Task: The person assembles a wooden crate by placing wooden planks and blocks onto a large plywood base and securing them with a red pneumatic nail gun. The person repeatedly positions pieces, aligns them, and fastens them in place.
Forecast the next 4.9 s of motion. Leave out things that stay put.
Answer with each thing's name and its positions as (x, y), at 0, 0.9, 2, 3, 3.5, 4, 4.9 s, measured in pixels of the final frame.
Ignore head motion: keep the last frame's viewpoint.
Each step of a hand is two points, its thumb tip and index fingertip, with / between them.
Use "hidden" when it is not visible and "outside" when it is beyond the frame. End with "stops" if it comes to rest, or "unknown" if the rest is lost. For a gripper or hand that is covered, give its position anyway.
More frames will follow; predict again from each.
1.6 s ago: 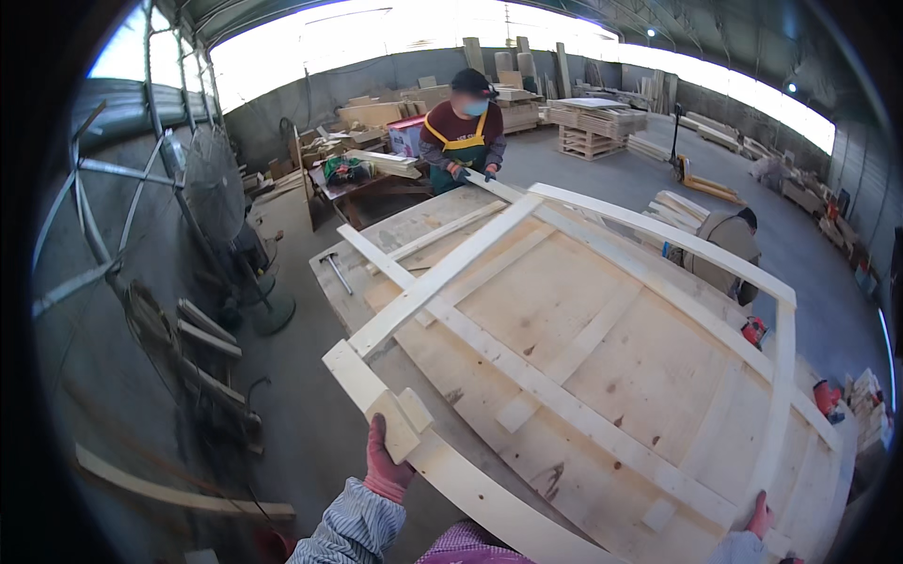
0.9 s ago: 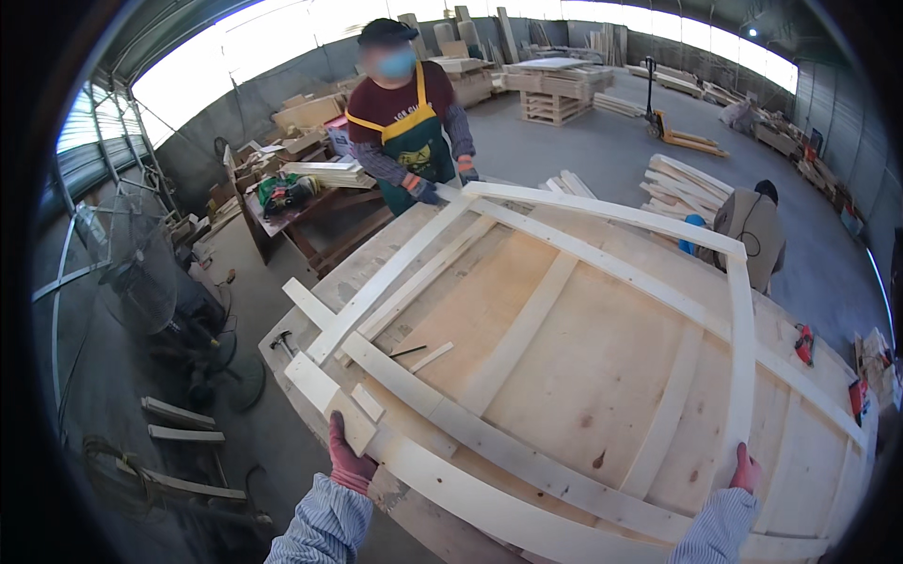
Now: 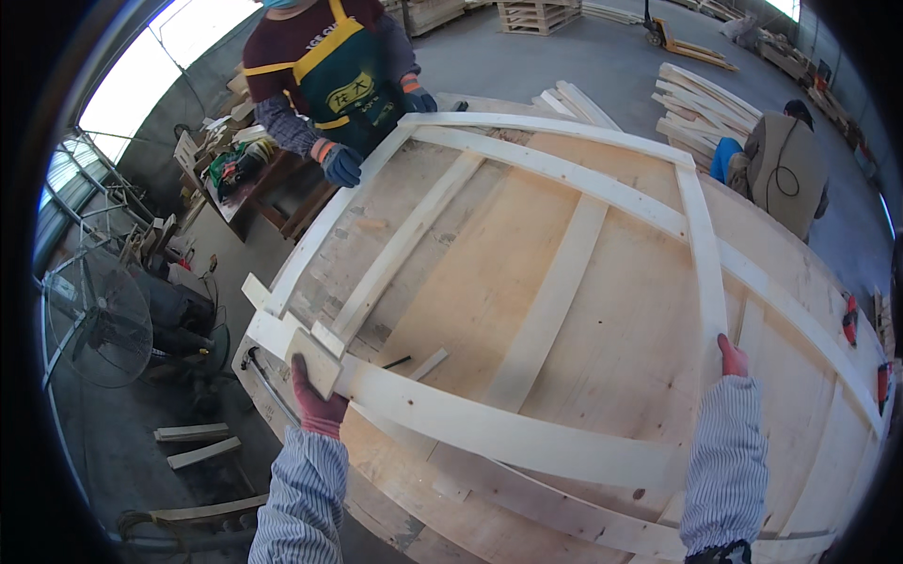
small stepped wooden block: (316, 358) (413, 490) hidden hidden hidden outside hidden
short wooden plank: hidden (792, 429) (792, 429) (831, 496) (829, 515) (834, 514) (849, 478)
long wooden plank: (564, 512) (564, 512) (564, 512) (564, 512) (564, 512) hidden (811, 551)
left hand: (295, 358)/(315, 342) (367, 489)/(406, 460) unknown
right hand: (720, 332)/(717, 350) (770, 495)/(814, 387) unknown

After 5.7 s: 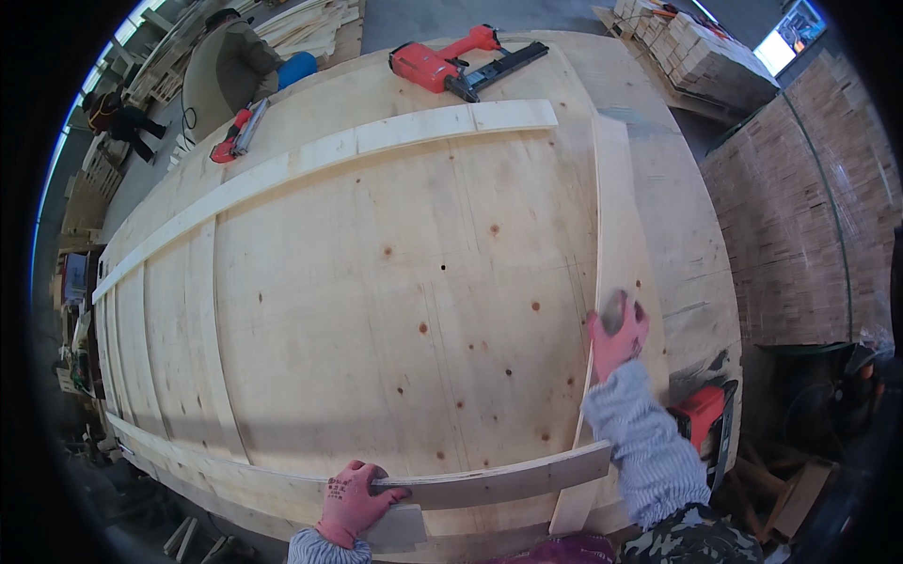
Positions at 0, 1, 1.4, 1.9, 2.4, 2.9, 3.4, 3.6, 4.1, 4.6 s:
small stepped wooden block: (398, 527) (445, 515) (473, 532) (486, 522) (473, 511) (436, 495) (439, 507) (438, 506) (444, 509) (451, 508)
short wooden plank: (615, 310) (608, 298) (588, 290) (594, 241) (607, 320) (594, 313) (605, 333) (606, 326) stops
long wooden plank: (275, 486) (289, 478) (301, 500) (293, 494) (307, 486) (305, 471) (329, 469) (328, 467) (338, 469) (346, 475)
left hand: (407, 494)/(382, 481) (453, 485)/(427, 475) (487, 502)/(462, 492) (492, 492)/(467, 484) (482, 479)/(457, 472) (457, 463)/(436, 456) (466, 478)/(445, 472) (464, 478)/(443, 471) (473, 480)/(453, 471) (476, 478)/(458, 470)
right hand: (590, 318)/(624, 292) (581, 280)/(605, 243) (566, 284)/(597, 244) (568, 223)/(592, 194) (659, 384)/(664, 361) (577, 458)/(626, 442) (583, 485)/(632, 469) (585, 477)/(629, 462) (594, 478)/(637, 460) (601, 477)/(642, 458)

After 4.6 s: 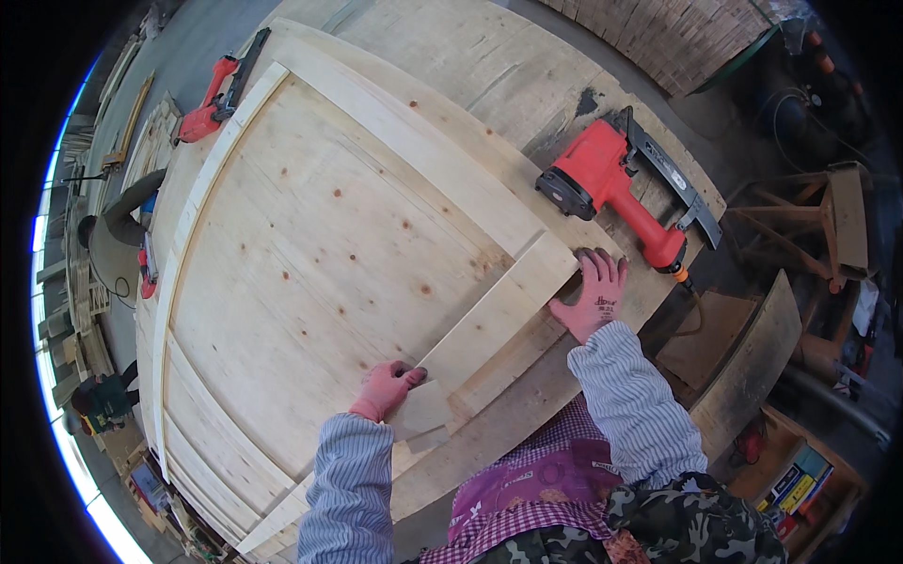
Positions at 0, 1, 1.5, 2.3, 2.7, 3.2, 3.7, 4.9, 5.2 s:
small stepped wooden block: (422, 415) (440, 406) (443, 402) (453, 385) (459, 391) (495, 385) (644, 230) (593, 224) (589, 228)
red nail gun with grey magazine and hose: (625, 188) (614, 183) (612, 139) stops
long wooden plank: (346, 437) (327, 476) (327, 477) (347, 458) (349, 461) (359, 459) (413, 434) (401, 401) (400, 397)
left hand: (420, 372)/(411, 375) (433, 372)/(418, 376) (435, 367)/(420, 372) (444, 343)/(432, 351) (448, 348)/(434, 355) (457, 337)/(455, 336) (552, 304)/(510, 263) (559, 307)/(519, 268) (552, 312)/(513, 273)
right hand: (554, 301)/(581, 254) (620, 234)/(637, 209) (626, 180)/(632, 154) (587, 227)/(581, 217) (591, 229)/(590, 217) (559, 363)/(547, 330) (666, 231)/(662, 219) (613, 226)/(608, 203) (610, 234)/(604, 206)

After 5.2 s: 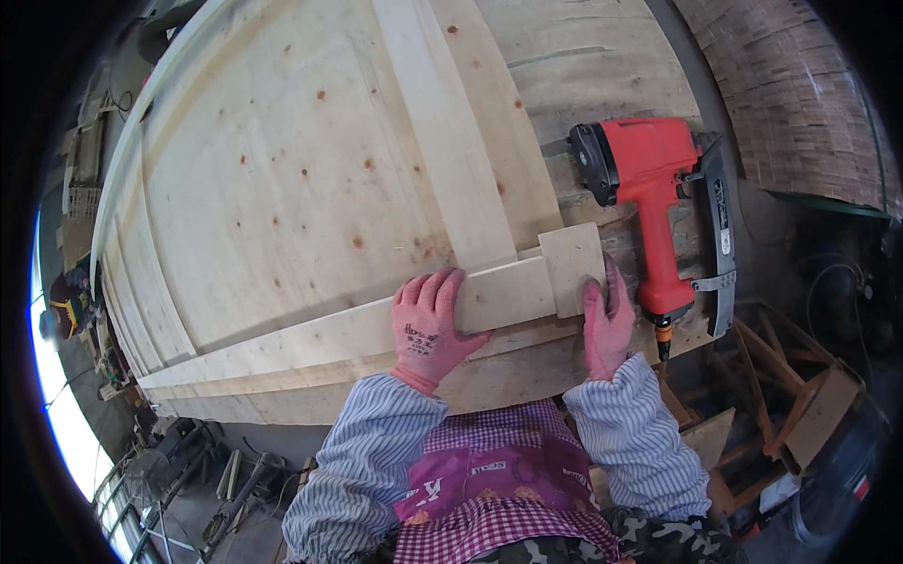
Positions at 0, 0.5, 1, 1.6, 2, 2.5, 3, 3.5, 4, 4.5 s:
small stepped wooden block: (573, 266) (573, 265) (570, 261) (567, 246) (564, 244) (562, 247) (571, 266) (572, 269) (574, 268) (574, 262)
long wooden plank: (282, 348) (282, 346) (283, 357) (310, 374) (310, 376) (311, 374) (297, 373) (288, 373) (279, 341) (270, 327)
left hand: (480, 331)/(459, 273) (485, 330)/(469, 268) (480, 321)/(468, 258) (482, 301)/(458, 240) (476, 297)/(454, 241) (475, 297)/(457, 245) (478, 303)/(462, 248) (483, 309)/(465, 250) (476, 282)/(461, 262) (479, 289)/(466, 270)
right hand: (590, 288)/(603, 254) (591, 278)/(598, 253) (584, 270)/(594, 245) (589, 246)/(594, 220) (583, 245)/(585, 224) (581, 249)/(588, 225) (590, 266)/(594, 243) (591, 270)/(595, 246) (596, 279)/(602, 258) (595, 272)/(600, 261)

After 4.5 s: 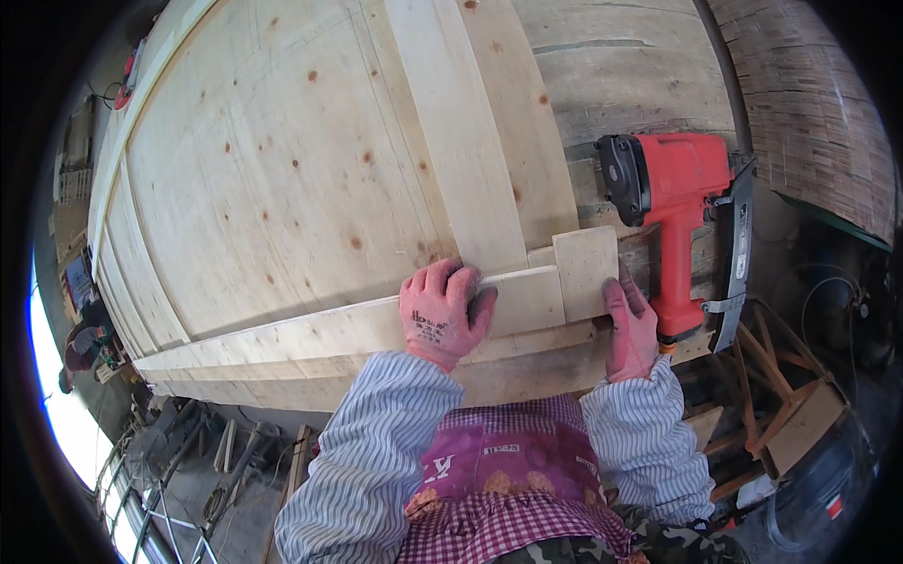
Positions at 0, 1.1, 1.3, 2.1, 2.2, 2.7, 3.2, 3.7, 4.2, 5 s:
small stepped wooden block: (587, 272) (582, 258) (579, 248) (575, 244) (576, 248) (585, 266) (585, 266) (585, 266) (585, 266) (578, 259)
red nail gun with grey magazine and hose: (680, 214) (680, 214) (680, 214) (680, 214) (680, 214) (671, 193) (738, 201) (667, 332) (655, 356) (643, 376)
long wooden plank: (268, 341) (249, 303) (239, 290) (260, 259) (246, 282) (244, 330) (261, 326) (265, 325) (260, 328) (218, 351)
left hand: (486, 293)/(473, 274) (477, 255)/(457, 236) (472, 251)/(453, 231) (483, 298)/(465, 248) (483, 298)/(468, 249) (486, 314)/(473, 257) (498, 325)/(484, 259) (506, 324)/(493, 259) (506, 323)/(491, 260) (598, 310)/(607, 214)
right hand: (607, 283)/(611, 265) (606, 263)/(611, 232) (598, 253)/(602, 222) (594, 250)/(597, 219) (599, 253)/(604, 225) (669, 264)/(718, 234) (719, 265)/(731, 228) (627, 421)/(631, 413) (617, 444)/(624, 411) (618, 432)/(632, 400)

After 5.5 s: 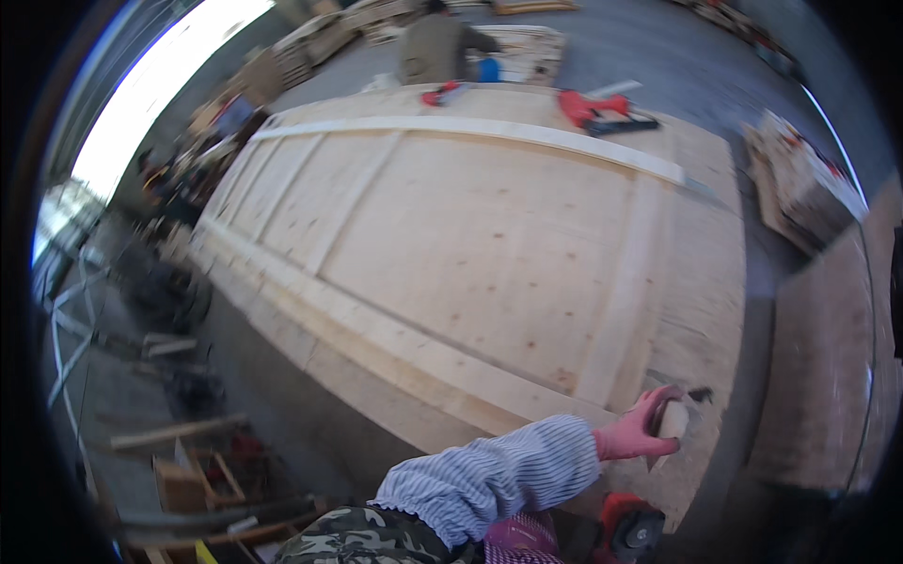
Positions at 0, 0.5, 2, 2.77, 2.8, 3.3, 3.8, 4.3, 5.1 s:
small stepped wooden block: (669, 424) (360, 453) (659, 499) (735, 365) (740, 355) (739, 279) (699, 248) hidden hidden
red nail gun with grey magazine and hose: (629, 527) (637, 496) (771, 525) (832, 264) (831, 256) (740, 134) (700, 123) (685, 94) (685, 94)
red nail gun with black magazine: (600, 113) (600, 113) (600, 113) (600, 113) (600, 113) (600, 113) (600, 113) (593, 120) (566, 102)
left hand: (671, 445)/(677, 390) (340, 436)/(375, 436) (618, 495)/(644, 480) (716, 376)/(700, 374) (724, 359)/(705, 358) (730, 283)/(713, 298) (700, 247)/(678, 264) (637, 180)/(611, 190) (636, 178)/(610, 185)
right hand: (609, 520)/(621, 511) (611, 500)/(627, 489) (753, 549)/(753, 554) (824, 293)/(824, 286) (823, 279)/(823, 273) (738, 159)/(724, 142) (712, 170)/(699, 153) (615, 116)/(606, 102) (638, 145)/(627, 141)

